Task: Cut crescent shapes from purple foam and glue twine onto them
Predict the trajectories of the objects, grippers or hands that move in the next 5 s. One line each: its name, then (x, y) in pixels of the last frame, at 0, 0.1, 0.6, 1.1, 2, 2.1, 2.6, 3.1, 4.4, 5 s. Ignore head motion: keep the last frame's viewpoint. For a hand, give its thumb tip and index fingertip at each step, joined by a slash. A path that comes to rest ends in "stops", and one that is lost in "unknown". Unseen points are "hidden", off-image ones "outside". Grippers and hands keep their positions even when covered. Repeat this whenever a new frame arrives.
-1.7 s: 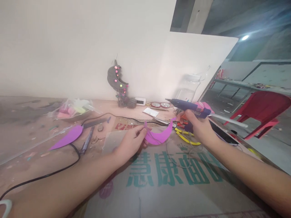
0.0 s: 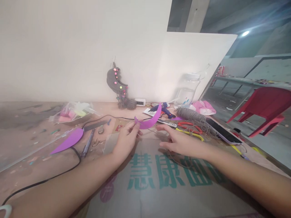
purple foam crescent: (151, 122) (152, 122) (159, 140) (167, 154) (168, 160) (168, 160) (168, 160) (168, 161) (169, 163) (169, 164)
strand of gray twine: (161, 138) (164, 139) (176, 117) (163, 137) (162, 134) (162, 134) (161, 139) (158, 138) (159, 134) (159, 134)
left hand: (141, 123)/(143, 127) (141, 123)/(143, 125) (148, 129)/(149, 133) (154, 131)/(150, 142) (155, 137)/(153, 141) (155, 137)/(153, 141) (156, 137)/(152, 141) (156, 137)/(152, 142) (156, 139)/(153, 144) (157, 140)/(154, 144)
right hand: (161, 143)/(156, 128) (163, 143)/(156, 127) (186, 115)/(183, 115) (162, 126)/(157, 122) (159, 131)/(161, 136) (160, 130)/(162, 135) (167, 123)/(165, 120) (156, 142)/(156, 124) (159, 135)/(156, 135) (160, 136)/(156, 133)

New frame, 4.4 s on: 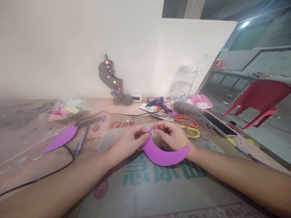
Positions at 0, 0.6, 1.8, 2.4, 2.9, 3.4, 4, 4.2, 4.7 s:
purple foam crescent: (165, 157) (165, 159) (164, 164) (165, 160) (157, 130) (161, 136) (161, 136) stops
strand of gray twine: (155, 129) (154, 129) (154, 132) (152, 131) (169, 149) (148, 125) stops
left hand: (152, 134)/(149, 138) (152, 135)/(149, 139) (153, 134)/(150, 139) (151, 134)/(149, 135) (139, 118)/(137, 124) (143, 123)/(139, 119) (143, 124)/(142, 123) (143, 124)/(143, 123) (142, 122)/(144, 124)
right hand: (154, 130)/(152, 129) (155, 131)/(151, 128) (154, 132)/(153, 128) (153, 132)/(155, 132) (169, 124)/(162, 133) (156, 132)/(152, 132) (157, 133)/(151, 133) stops

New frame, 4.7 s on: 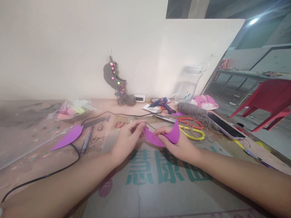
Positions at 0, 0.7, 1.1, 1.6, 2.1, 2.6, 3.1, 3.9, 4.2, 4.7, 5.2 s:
purple foam crescent: (163, 139) (163, 140) (162, 141) (163, 139) (165, 139) (163, 151) (169, 160) (168, 164) (168, 165) (164, 168) (157, 169)
strand of gray twine: (151, 126) (151, 126) (151, 127) (153, 126) (152, 126) (154, 129) (157, 133) (156, 134) stops
left hand: (146, 123)/(148, 125) (143, 120)/(144, 126) (145, 122)/(144, 128) (144, 122)/(147, 122) (147, 125)/(147, 130) (149, 125)/(149, 130) (156, 133)/(151, 140) (156, 138)/(155, 137) (153, 136)/(154, 138) (154, 136)/(153, 141) (149, 133)/(148, 136)
right hand: (160, 135)/(154, 136) (160, 136)/(154, 136) (160, 138)/(153, 137) (161, 136)/(154, 135) (156, 142)/(152, 134) (160, 133)/(156, 127) (153, 139)/(155, 141) (154, 140)/(161, 146) (153, 142)/(160, 146) (157, 135)/(156, 135) (158, 135)/(159, 138)

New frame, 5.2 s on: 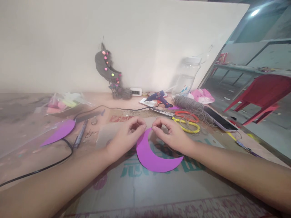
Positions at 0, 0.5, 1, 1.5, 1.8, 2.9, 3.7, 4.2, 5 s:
purple foam crescent: (152, 161) (153, 159) (151, 158) (152, 155) (159, 156) (147, 150) (150, 147) stops
strand of gray twine: (152, 129) (153, 127) (153, 126) (150, 125) (149, 125) (146, 122) (153, 118) (150, 119) (150, 121)
left hand: (145, 126)/(144, 129) (144, 121)/(144, 120) (151, 128)/(150, 134) (149, 126)/(147, 130) (148, 125)/(147, 130) (144, 119)/(142, 127) (149, 124)/(144, 123) (145, 126)/(142, 123) (148, 124)/(142, 131)
right hand: (154, 128)/(154, 131) (155, 127)/(156, 130) (155, 124)/(155, 129) (152, 128)/(152, 127) (152, 127)/(153, 130) (152, 127)/(158, 133) (156, 122)/(161, 129) (154, 123)/(160, 130) (154, 124)/(159, 131)

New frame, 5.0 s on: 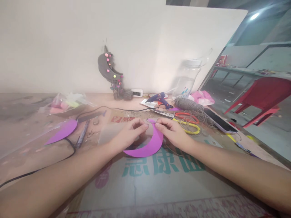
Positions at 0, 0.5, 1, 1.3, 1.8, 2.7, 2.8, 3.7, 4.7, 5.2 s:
blue hot glue gun: (159, 98) (159, 98) (159, 98) (159, 98) (159, 98) (159, 98) (159, 97) (177, 107) (143, 93) (173, 98)
strand of gray twine: (151, 122) (151, 124) (151, 124) (155, 124) (156, 125) (165, 139) stops
small white paper: (147, 104) (147, 104) (147, 104) (147, 104) (147, 104) (147, 104) (147, 104) (147, 104) (138, 102) (136, 103)
left hand: (149, 124)/(143, 131) (154, 131)/(150, 133) (153, 128)/(149, 133) (153, 125)/(145, 133) (152, 126)/(145, 132) (154, 127)/(145, 133) (154, 127)/(145, 134) (151, 128)/(146, 136) (153, 130)/(147, 139) (153, 130)/(147, 140)
right hand: (155, 124)/(160, 131) (154, 123)/(157, 133) (154, 124)/(157, 133) (159, 121)/(167, 132) (162, 117)/(161, 119) (173, 103)/(169, 99) (166, 106)/(164, 100) (167, 116)/(168, 118) (142, 99)/(142, 99) (165, 104)/(165, 107)

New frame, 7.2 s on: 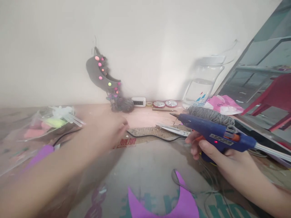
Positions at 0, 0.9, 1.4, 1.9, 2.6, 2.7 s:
blue hot glue gun: (216, 134) (218, 129) (218, 129) (217, 130) (268, 113) (265, 109)
purple foam crescent: (178, 212) (178, 212) (178, 212) (178, 212) outside outside
small dark twine ball: (126, 105) (127, 109) (103, 103) (129, 110) (124, 124) (124, 124)
left hand: (126, 127)/(124, 130) (129, 114)/(125, 105) (111, 109)/(102, 103) (128, 113)/(126, 101) outside/(178, 213) outside/(179, 208)
right hand: (197, 139)/(192, 142) (199, 134)/(194, 138) (200, 136)/(195, 138) (199, 134)/(193, 139) (257, 129)/(224, 126) (255, 125)/(224, 120)

